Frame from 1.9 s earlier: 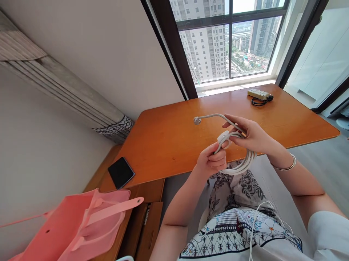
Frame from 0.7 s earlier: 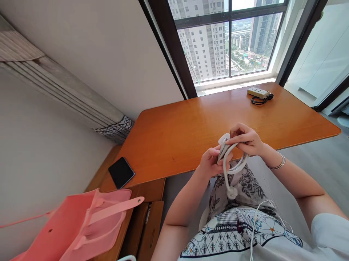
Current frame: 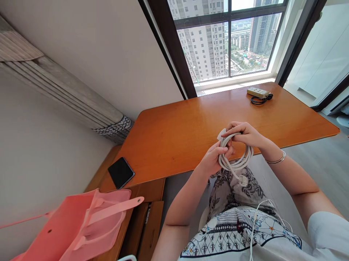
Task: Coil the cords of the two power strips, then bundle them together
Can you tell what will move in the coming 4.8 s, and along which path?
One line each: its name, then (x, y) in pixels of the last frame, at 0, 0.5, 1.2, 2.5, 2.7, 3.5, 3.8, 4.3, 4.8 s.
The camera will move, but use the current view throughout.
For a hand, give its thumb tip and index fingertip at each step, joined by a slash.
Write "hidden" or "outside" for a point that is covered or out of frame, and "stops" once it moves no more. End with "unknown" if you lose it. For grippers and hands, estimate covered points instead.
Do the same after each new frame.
white power strip with white cord: (223, 137) (222, 135) (223, 135) (227, 137) (227, 138) (221, 133) (216, 132) (208, 128) (220, 135)
left hand: (229, 148)/(228, 146) (217, 140)/(216, 142) (218, 146)/(221, 146) (223, 145)/(225, 151) (223, 146)/(226, 151) (213, 135)/(215, 141) (214, 138)/(216, 142) (209, 134)/(212, 141) (219, 145)/(222, 150)
right hand: (230, 138)/(221, 138) (235, 135)/(227, 130) (233, 131)/(229, 134) (230, 128)/(235, 143) (231, 130)/(239, 146) (237, 139)/(229, 135) (233, 145)/(230, 143) (229, 157)/(225, 171) (232, 155)/(227, 154)

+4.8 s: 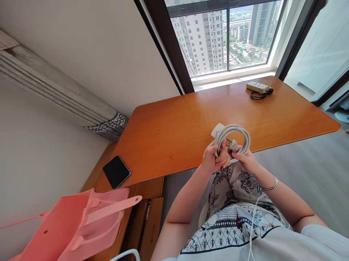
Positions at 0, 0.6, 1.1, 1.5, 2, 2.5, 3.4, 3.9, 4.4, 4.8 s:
white power strip with white cord: (219, 132) (212, 132) (206, 133) (203, 121) (229, 127) (239, 140) (232, 133) (231, 135) (234, 135) (235, 137)
left hand: (219, 144)/(221, 148) (216, 135)/(216, 143) (221, 143)/(219, 137) (219, 146)/(219, 135) (219, 148)/(217, 128) unknown
right hand: (231, 153)/(227, 152) (237, 147)/(229, 149) (238, 146)/(234, 153) (236, 143)/(231, 152) (235, 145)/(232, 154) (232, 148)/(234, 152) (236, 141)/(235, 143) (241, 134)/(238, 132) (243, 127)/(239, 129) (242, 128)/(243, 128)

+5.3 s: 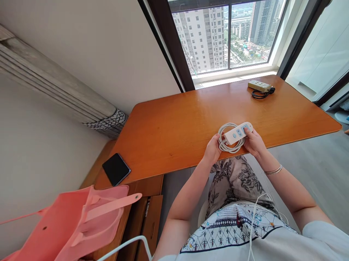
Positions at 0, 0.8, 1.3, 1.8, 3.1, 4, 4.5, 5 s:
white power strip with white cord: (238, 133) (255, 122) (280, 106) (282, 106) (277, 104) stops
left hand: (222, 132)/(224, 133) (219, 134)/(216, 129) (222, 140)/(222, 136) (224, 142)/(225, 139) (225, 142)/(226, 141) stops
right hand: (243, 126)/(245, 127) (260, 115)/(262, 117) (287, 100)/(288, 101) (289, 100)/(288, 103) (281, 99)/(281, 95) (230, 125)/(227, 120) (229, 125)/(227, 123) (229, 126)/(227, 123)

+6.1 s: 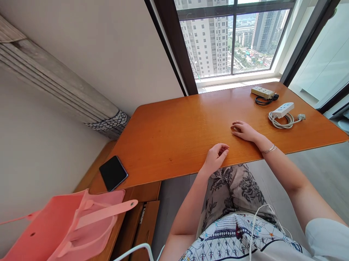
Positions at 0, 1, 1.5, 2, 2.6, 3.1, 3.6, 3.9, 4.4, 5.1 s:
white power strip with white cord: (284, 110) (284, 110) (284, 110) (284, 110) (284, 110) (284, 110) (284, 110) (284, 110) (277, 113) (260, 106)
left hand: (227, 150)/(229, 149) (227, 151)/(229, 149) (227, 150)/(229, 150) (227, 151)/(229, 150) (227, 151)/(229, 150) (227, 151)/(229, 150) (228, 151)/(229, 150) (228, 151)/(230, 150) (227, 150)/(229, 149) (228, 151)/(227, 141)
right hand: (232, 133)/(230, 128) (232, 133)/(230, 129) (232, 133)/(230, 129) (232, 133)/(230, 129) (232, 133)/(230, 129) (232, 133)/(230, 129) (257, 116)/(255, 110) (292, 115)/(287, 105) (274, 116)/(272, 111) (255, 94)/(256, 93)

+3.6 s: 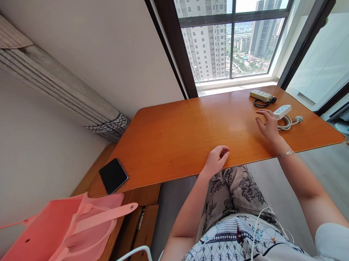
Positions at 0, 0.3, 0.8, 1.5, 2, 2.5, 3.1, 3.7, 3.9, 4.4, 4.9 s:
white power strip with white cord: (282, 112) (282, 112) (275, 114) (259, 107) (281, 113) (296, 116) (293, 120) stops
left hand: (228, 152)/(229, 151) (228, 152)/(230, 151) (228, 152)/(229, 151) (229, 152)/(227, 142) (156, 112)/(152, 114) unknown
right hand: (256, 117)/(254, 112) (290, 116)/(285, 107) (273, 118)/(271, 113) (254, 97)/(255, 96) (276, 106)/(281, 106) (290, 116)/(295, 116) (288, 118)/(293, 114) (288, 119)/(293, 115) (289, 119)/(293, 114) (292, 119)/(293, 113) (296, 115)/(292, 115)

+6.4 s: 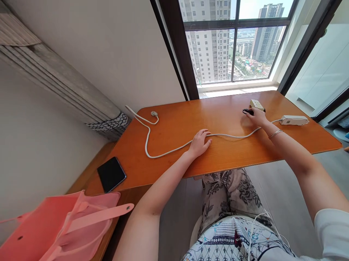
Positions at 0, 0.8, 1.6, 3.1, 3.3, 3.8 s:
yellow power strip with black cord: (257, 107) (232, 125) (251, 114) (311, 110) (311, 115) (300, 126)
left hand: (210, 139)/(211, 134) (214, 132)/(217, 125) (203, 125)/(200, 116) (128, 128)/(126, 130) (124, 134)/(120, 137) (143, 139)/(131, 145)
right hand: (246, 114)/(247, 112) (233, 132)/(221, 125) (251, 120)/(250, 104) (303, 118)/(314, 104) (308, 119)/(310, 107) (301, 131)/(300, 122)

